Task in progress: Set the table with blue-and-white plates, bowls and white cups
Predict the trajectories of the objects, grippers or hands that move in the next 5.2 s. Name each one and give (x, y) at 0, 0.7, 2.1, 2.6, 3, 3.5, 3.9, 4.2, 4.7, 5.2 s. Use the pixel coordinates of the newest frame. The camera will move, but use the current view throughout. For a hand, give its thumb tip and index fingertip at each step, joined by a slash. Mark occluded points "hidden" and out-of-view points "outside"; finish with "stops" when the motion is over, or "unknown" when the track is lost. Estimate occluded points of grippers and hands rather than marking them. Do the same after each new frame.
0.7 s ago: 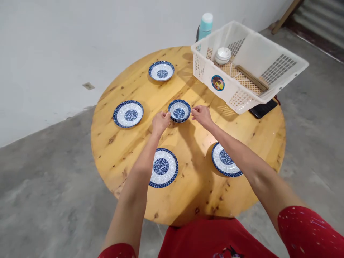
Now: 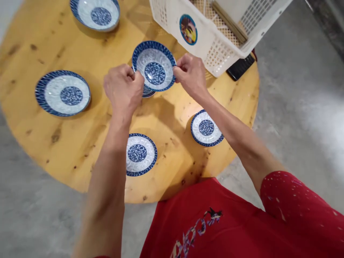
blue-and-white bowl: (154, 67) (210, 127) stops
blue-and-white bowl: (147, 93) (147, 93) (147, 93) (141, 83) (128, 106) (133, 158) stops
left hand: (136, 76)/(138, 84) (201, 128)/(199, 133) (125, 84)/(129, 93) (128, 83)/(128, 86) (113, 113)/(113, 125) (119, 168)/(114, 177) (118, 168)/(115, 177) (102, 168)/(105, 178) (91, 203)/(100, 205) (125, 219)/(130, 215)
right hand: (173, 69)/(176, 71) (224, 129)/(224, 129) (170, 82)/(171, 85) (155, 79)/(157, 81) (149, 101)/(152, 102) (147, 152)/(151, 151) (146, 152)/(150, 150) (153, 154)/(158, 152) (161, 188)/(165, 185) (187, 187)/(187, 183)

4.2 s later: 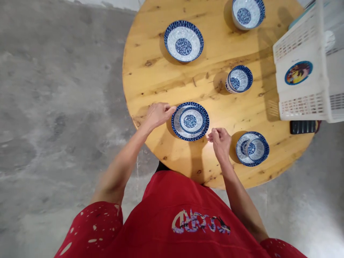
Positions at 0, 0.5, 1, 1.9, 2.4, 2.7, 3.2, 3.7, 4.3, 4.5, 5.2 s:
left hand: (174, 108)/(168, 117) (134, 126)/(137, 132) (145, 158)/(147, 158) (123, 184)/(127, 184) (43, 162)/(54, 162) (62, 123)/(70, 127) (80, 67)/(83, 77) (128, 33)/(127, 42) outside/(191, 2) (209, 6)/(205, 13) (241, 47)/(235, 50)
right hand: (213, 129)/(212, 132) (193, 159)/(192, 159) (211, 174)/(208, 172) (180, 191)/(179, 187) (106, 160)/(106, 161) (100, 141)/(99, 141) (119, 80)/(116, 80) (154, 75)/(153, 76) (174, 54)/(173, 62) (183, 54)/(182, 60) (220, 83)/(218, 84)

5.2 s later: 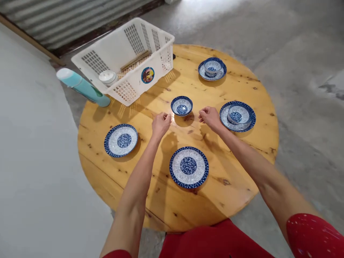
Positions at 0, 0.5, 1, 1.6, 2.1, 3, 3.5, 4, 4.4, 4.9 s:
blue-and-white bowl: (182, 107) (182, 107) (185, 105) (191, 166) stops
blue-and-white bowl: hidden hidden hidden (181, 108) (181, 108) (181, 108) (182, 107) (159, 119) (116, 140) (116, 141)
left hand: (169, 116)/(170, 120) (173, 106)/(171, 110) (170, 109)/(169, 116) (179, 168)/(176, 175) (178, 168)/(176, 173) (167, 132)/(168, 135) (172, 109)/(173, 110) (148, 123)/(151, 124) (104, 146)/(106, 148) (107, 147)/(108, 150)
right hand: (200, 113)/(199, 115) (193, 107)/(193, 108) (199, 110)/(197, 111) (203, 169)/(205, 172) (202, 169)/(203, 172) (203, 139)/(205, 144) unknown

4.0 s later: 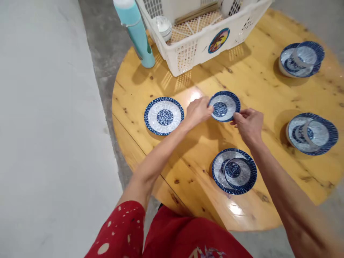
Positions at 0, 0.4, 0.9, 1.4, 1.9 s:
blue-and-white bowl: (224, 107) (166, 115) (162, 115) (160, 117) (161, 114)
left hand: (209, 107)/(208, 108) (152, 118)/(153, 121) (150, 119)/(150, 122) (148, 116)/(148, 121) (133, 159)/(138, 161)
right hand: (235, 116)/(233, 116) (181, 117)/(181, 118) (177, 119)/(177, 119) (174, 116)/(177, 120) (210, 202)/(207, 200)

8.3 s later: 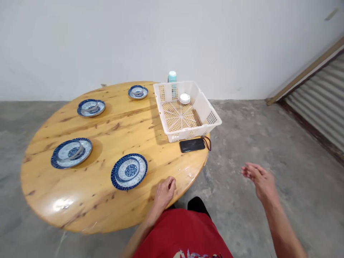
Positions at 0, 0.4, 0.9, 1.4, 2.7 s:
stack of white cups: (185, 99) (185, 99) (185, 99) (184, 99) (173, 98)
left hand: (174, 181)/(176, 186) (168, 170)/(169, 173) (167, 157)/(167, 164) (167, 155)/(167, 163) (166, 98)/(163, 102)
right hand: (248, 166)/(247, 165) (205, 99)/(206, 99) (187, 98)/(190, 98) (185, 100)/(187, 97) (175, 99)/(171, 95)

